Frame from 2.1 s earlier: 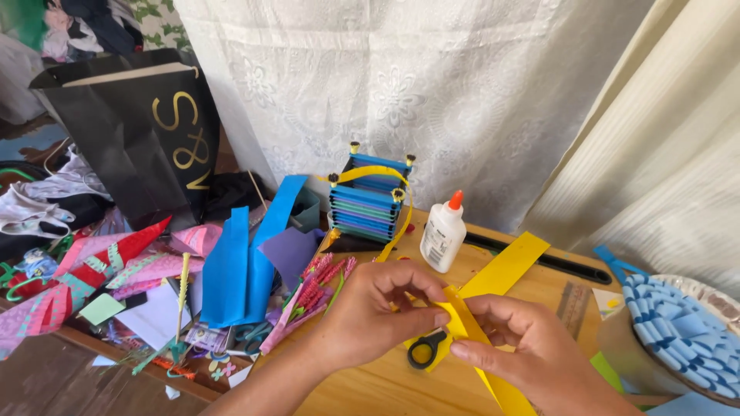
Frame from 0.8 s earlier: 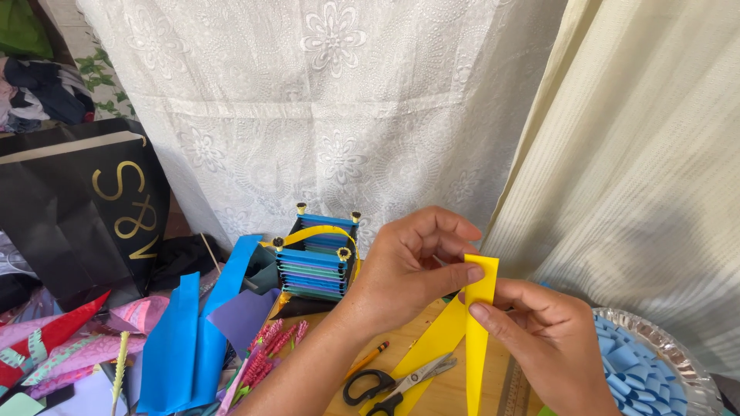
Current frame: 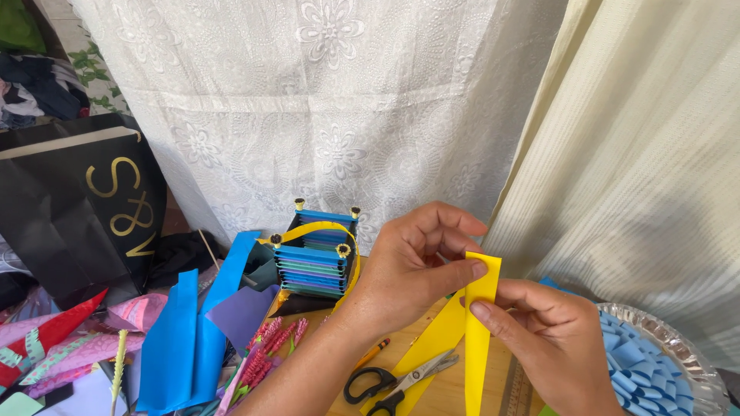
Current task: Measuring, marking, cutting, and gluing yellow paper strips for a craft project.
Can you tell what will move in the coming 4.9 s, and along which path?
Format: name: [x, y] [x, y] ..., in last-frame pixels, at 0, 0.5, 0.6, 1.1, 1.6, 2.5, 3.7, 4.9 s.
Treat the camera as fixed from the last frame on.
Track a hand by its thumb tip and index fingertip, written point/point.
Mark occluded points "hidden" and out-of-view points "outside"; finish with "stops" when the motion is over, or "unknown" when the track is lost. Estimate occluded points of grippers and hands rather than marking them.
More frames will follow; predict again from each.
left hand: [484, 266]/[480, 233] [484, 264]/[480, 232] [484, 264]/[481, 231] [485, 263]/[481, 230] [487, 266]/[482, 230] [493, 267]/[483, 225] [468, 239]/[446, 194] [463, 238]/[440, 193]
right hand: [478, 313]/[474, 293] [478, 311]/[473, 296] [477, 310]/[473, 296] [478, 309]/[474, 298] [478, 309]/[475, 303] [480, 312]/[478, 307] [460, 318]/[466, 309] [462, 322]/[465, 302]

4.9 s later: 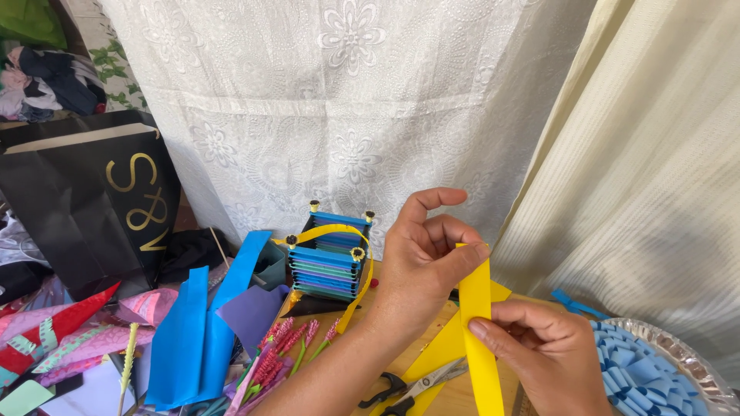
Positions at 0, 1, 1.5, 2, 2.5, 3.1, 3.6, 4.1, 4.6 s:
folded yellow paper strip: [481, 352] [494, 360] [497, 355] [487, 354] [524, 321] [517, 325] stops
left hand: [485, 247]/[462, 201] [492, 258]/[475, 205] [494, 261]/[478, 210] [486, 251]/[466, 204] [532, 290]/[518, 258] [533, 303]/[517, 266] stops
right hand: [477, 331]/[480, 310] [485, 333]/[492, 286] [489, 334]/[496, 283] [484, 337]/[488, 296] [543, 288]/[556, 250] [541, 283]/[555, 247] stops

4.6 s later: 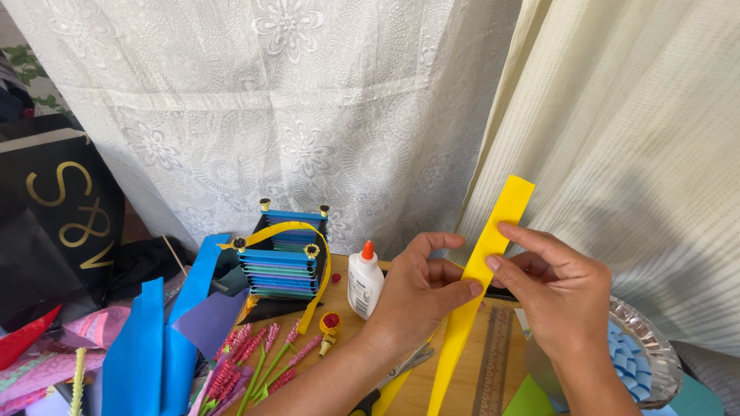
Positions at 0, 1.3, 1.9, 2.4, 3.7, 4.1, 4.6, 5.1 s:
folded yellow paper strip: [465, 310] [469, 297] [468, 300] [467, 299] [463, 275] [478, 270] [479, 266] [482, 261]
right hand: [489, 262]/[502, 227] [487, 263]/[501, 229] [488, 264]/[500, 221] [486, 265]/[501, 222] [472, 278]/[474, 256] [486, 266]/[496, 233] stops

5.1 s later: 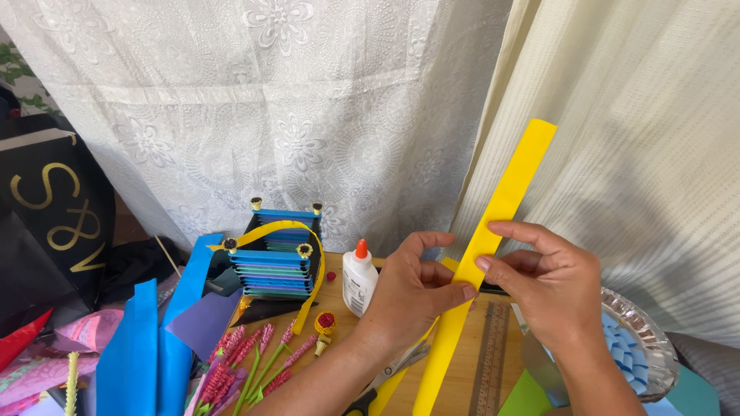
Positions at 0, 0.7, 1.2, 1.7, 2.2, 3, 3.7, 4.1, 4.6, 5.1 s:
folded yellow paper strip: [478, 259] [478, 244] [495, 232] [495, 233] [490, 229] [517, 215] [517, 214] [516, 208] [506, 199] [523, 196]
right hand: [478, 263]/[488, 229] [473, 270]/[481, 228] [486, 262]/[500, 214] [485, 262]/[499, 216] [475, 268]/[476, 243] [493, 261]/[503, 220] [494, 262]/[504, 220] [491, 258]/[499, 229] [474, 273]/[487, 219] [487, 264]/[504, 213]

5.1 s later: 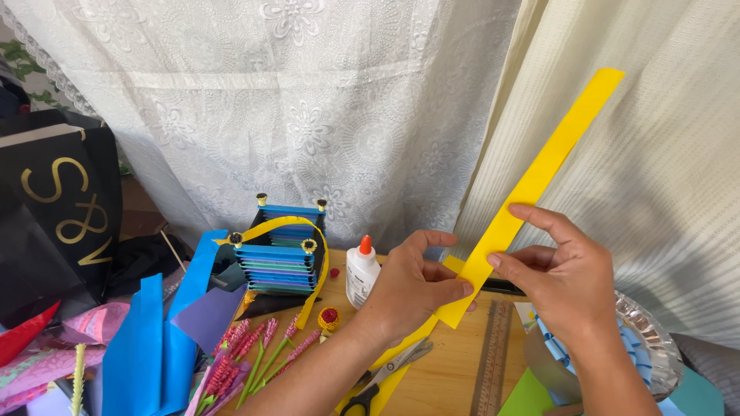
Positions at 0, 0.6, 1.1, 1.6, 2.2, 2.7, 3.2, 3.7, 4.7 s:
folded yellow paper strip: [527, 193] [527, 192] [511, 181] [534, 179] [531, 175] [523, 117] [551, 127] [447, 211] [434, 263]
left hand: [471, 287]/[457, 246] [471, 289]/[457, 246] [467, 282]/[453, 239] [475, 297]/[466, 254] [472, 298]/[464, 249] [470, 282]/[462, 254] [475, 305]/[460, 306] [472, 292]/[475, 266] [471, 299]/[464, 286]
right hand: [490, 260]/[508, 210] [490, 259]/[506, 210] [472, 276]/[487, 212] [492, 263]/[511, 201] [489, 261]/[517, 196] [464, 264]/[464, 257] [484, 257]/[480, 249] [473, 291]/[468, 292] [479, 313]/[472, 317]

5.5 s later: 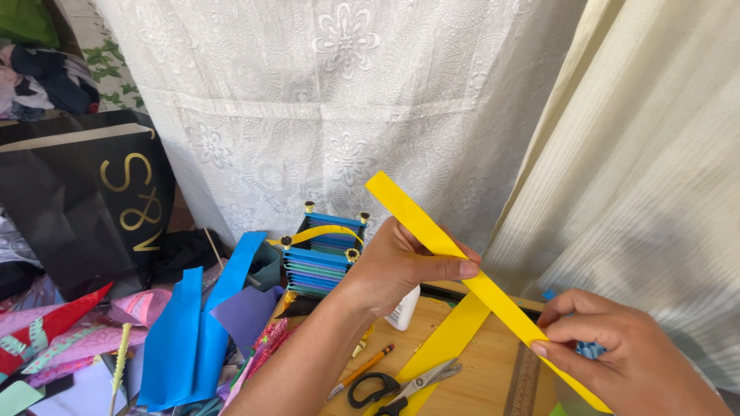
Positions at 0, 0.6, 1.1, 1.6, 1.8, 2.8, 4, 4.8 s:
folded yellow paper strip: [490, 294] [524, 317] [552, 326] [548, 335] [543, 329] [531, 294] [486, 295] [509, 287]
left hand: [474, 272]/[474, 257] [493, 286]/[492, 271] [518, 307]/[515, 292] [513, 298]/[509, 291] [482, 265]/[476, 254] [443, 246]/[446, 254] [474, 248]/[448, 209] [508, 277]/[473, 235]
right hand: [539, 348]/[536, 357] [532, 340]/[530, 327] [531, 312]/[530, 317] [529, 323]/[528, 324] [537, 324]/[531, 323] [544, 301]/[544, 301] [516, 307]/[499, 278] [532, 282]/[516, 254]

